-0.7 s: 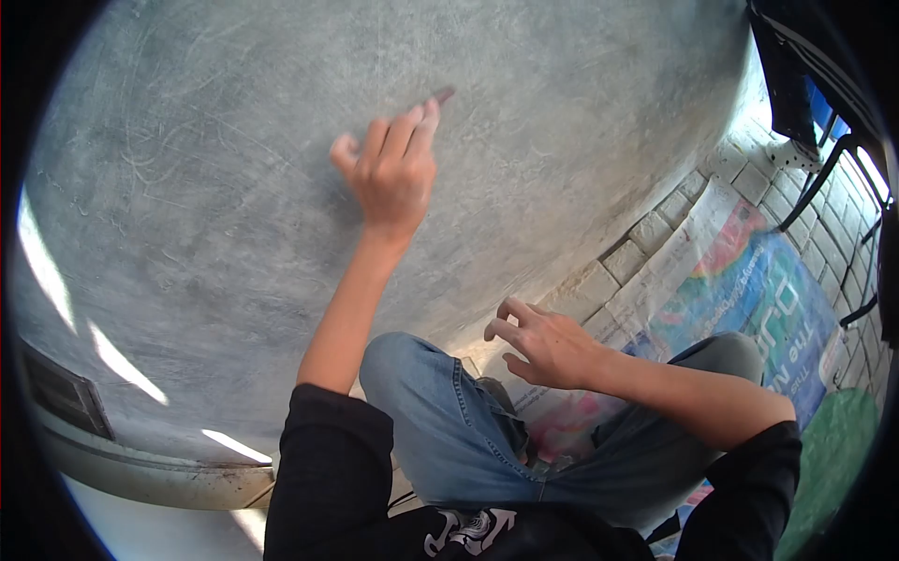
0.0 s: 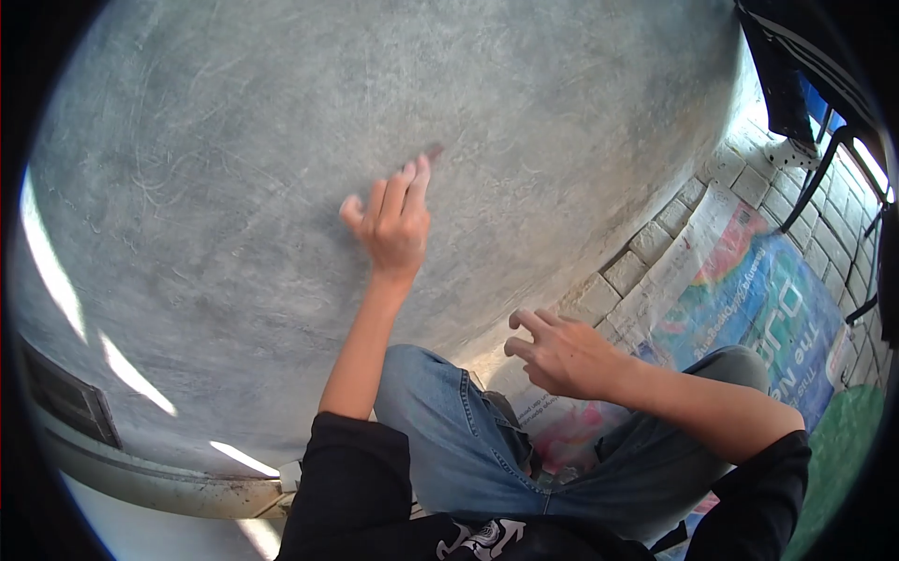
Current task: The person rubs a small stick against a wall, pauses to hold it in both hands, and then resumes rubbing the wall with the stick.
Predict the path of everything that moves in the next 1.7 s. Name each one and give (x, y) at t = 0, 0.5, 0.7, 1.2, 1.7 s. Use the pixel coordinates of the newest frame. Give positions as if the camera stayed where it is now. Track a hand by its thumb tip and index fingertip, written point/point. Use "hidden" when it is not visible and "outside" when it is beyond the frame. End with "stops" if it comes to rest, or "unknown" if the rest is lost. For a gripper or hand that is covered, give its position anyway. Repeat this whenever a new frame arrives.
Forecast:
small flat brown stick: (424, 158) (383, 192) (398, 162) (358, 210) (371, 214)
left hand: (408, 182)/(424, 164) (372, 214)/(384, 196) (388, 177)/(408, 158) (342, 238)/(354, 217) (357, 238)/(369, 219)

